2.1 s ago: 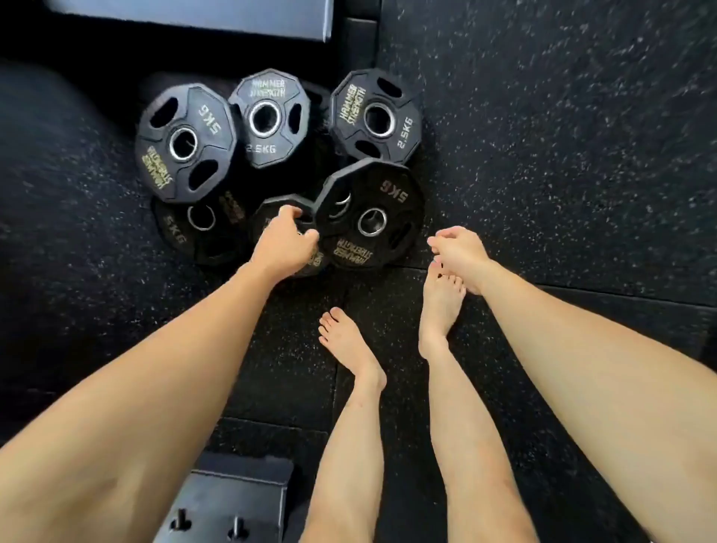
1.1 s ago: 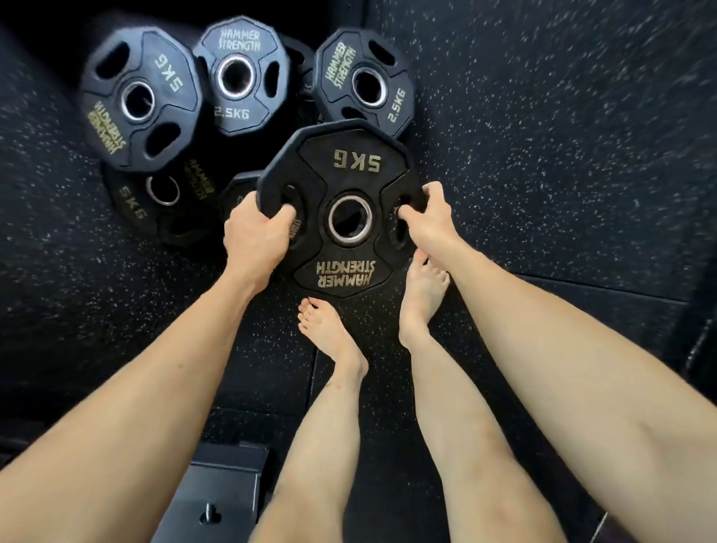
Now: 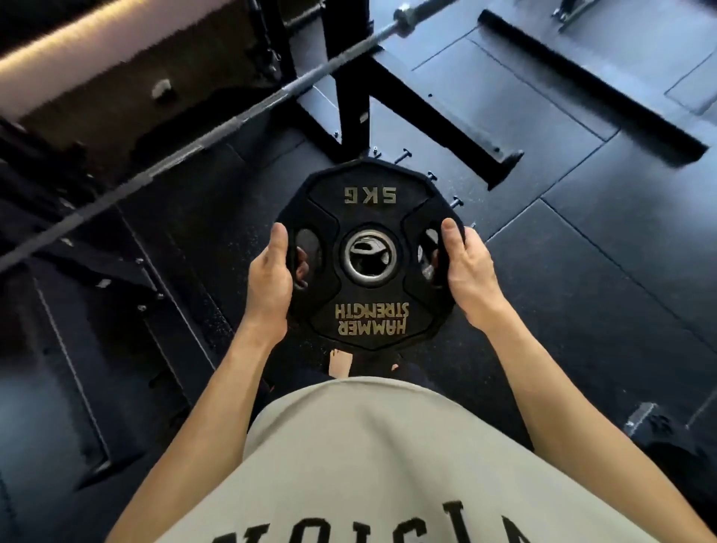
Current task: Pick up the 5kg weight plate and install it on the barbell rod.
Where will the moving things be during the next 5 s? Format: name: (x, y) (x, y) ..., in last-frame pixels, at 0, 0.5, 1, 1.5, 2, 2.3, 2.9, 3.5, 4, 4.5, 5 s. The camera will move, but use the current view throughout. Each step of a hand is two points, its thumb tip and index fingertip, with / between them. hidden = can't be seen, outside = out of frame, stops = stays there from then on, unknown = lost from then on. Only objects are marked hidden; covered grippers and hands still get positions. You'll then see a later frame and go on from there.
black 5kg weight plate: (369, 256) (204, 490) outside hidden hidden hidden outside outside outside outside outside
left hand: (277, 228)/(304, 255) outside unknown
right hand: (445, 215)/(434, 239) (247, 329)/(264, 344) outside outside unknown

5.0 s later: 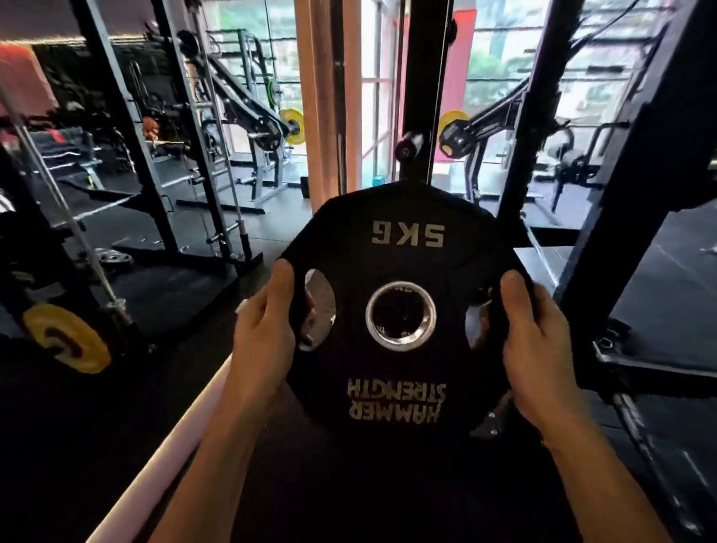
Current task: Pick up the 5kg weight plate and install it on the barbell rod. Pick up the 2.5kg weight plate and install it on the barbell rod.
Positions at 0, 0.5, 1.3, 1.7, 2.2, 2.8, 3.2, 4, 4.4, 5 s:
black 5kg weight plate: (400, 316) (408, 164) (416, 159) (418, 147) (420, 148) (417, 150) (417, 150) hidden hidden hidden
left hand: (285, 251)/(321, 292) (325, 100)/(345, 142) (364, 118)/(372, 147) (379, 110)/(380, 137) (379, 117)/(385, 136) (378, 207)/(375, 204) (347, 331)/(342, 336) outside outside outside
right hand: (511, 268)/(485, 281) (486, 117)/(472, 143) (459, 113)/(453, 140) (460, 111)/(455, 133) (460, 117)/(453, 132) (441, 210)/(445, 210) (421, 339)/(424, 345) outside outside unknown

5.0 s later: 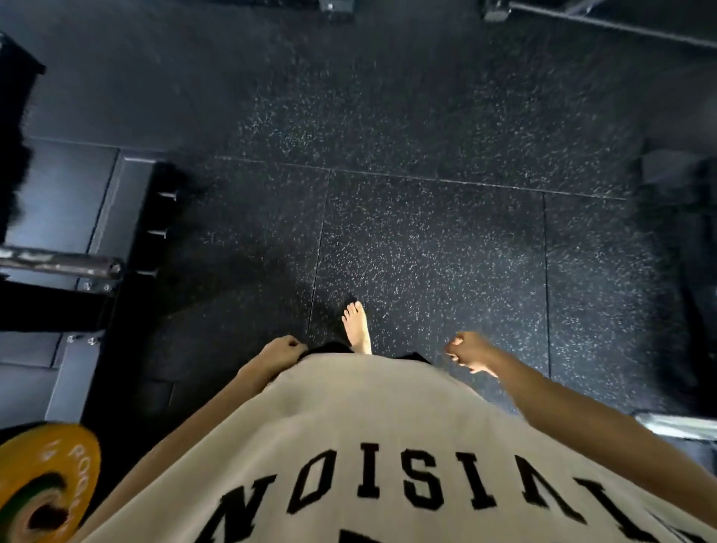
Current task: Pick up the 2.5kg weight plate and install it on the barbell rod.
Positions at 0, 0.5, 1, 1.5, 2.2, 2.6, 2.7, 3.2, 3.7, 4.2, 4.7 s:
left hand: (304, 337)/(301, 342) (292, 175)/(291, 185) (246, 94)/(246, 106) outside/(132, 8) outside outside outside outside outside outside/(9, 174) outside
right hand: (446, 340)/(448, 342) (416, 165)/(422, 174) (351, 24)/(355, 25) outside outside outside outside outside outside outside outside

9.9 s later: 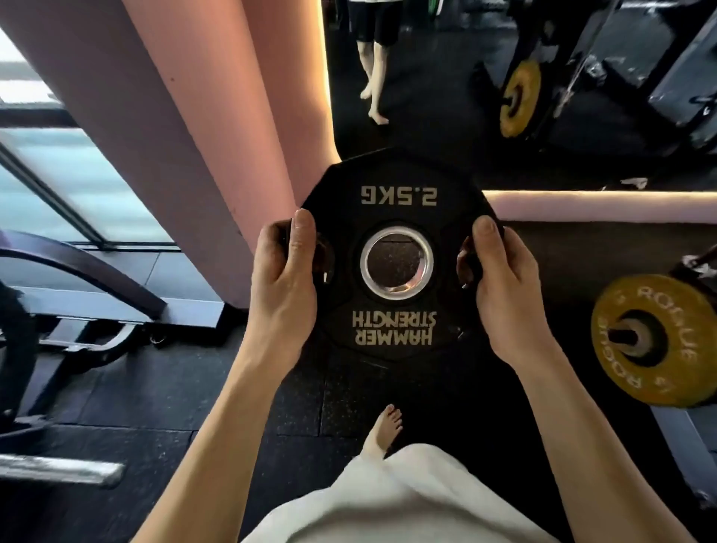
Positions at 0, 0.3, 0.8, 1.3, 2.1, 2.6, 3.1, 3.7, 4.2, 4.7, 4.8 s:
black 2.5kg weight plate: (397, 262) (418, 148) (510, 72) (696, 42) outside hidden hidden hidden hidden hidden hidden
left hand: (301, 212)/(314, 247) (352, 89)/(361, 119) (474, 8)/(476, 29) outside outside unknown
right hand: (478, 224)/(453, 241) (486, 105)/(466, 128) (573, 24)/(555, 63) outside unknown

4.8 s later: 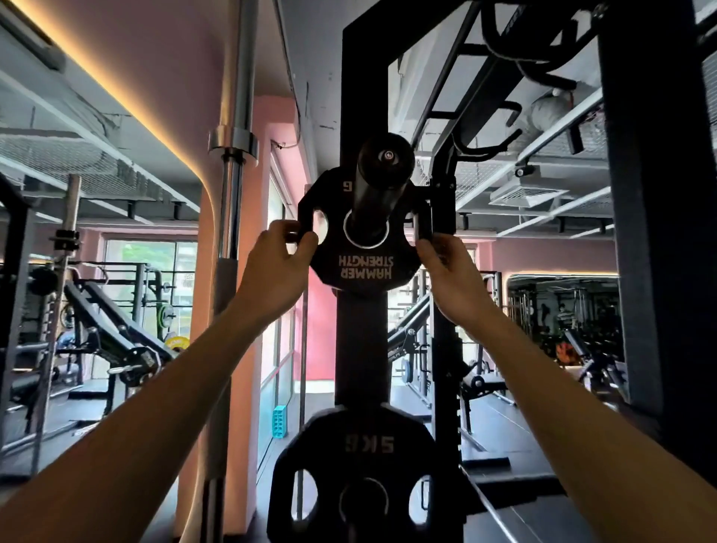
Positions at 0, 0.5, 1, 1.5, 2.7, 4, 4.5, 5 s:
left hand: (313, 227)/(308, 218) outside unknown
right hand: (419, 240)/(424, 236) outside unknown

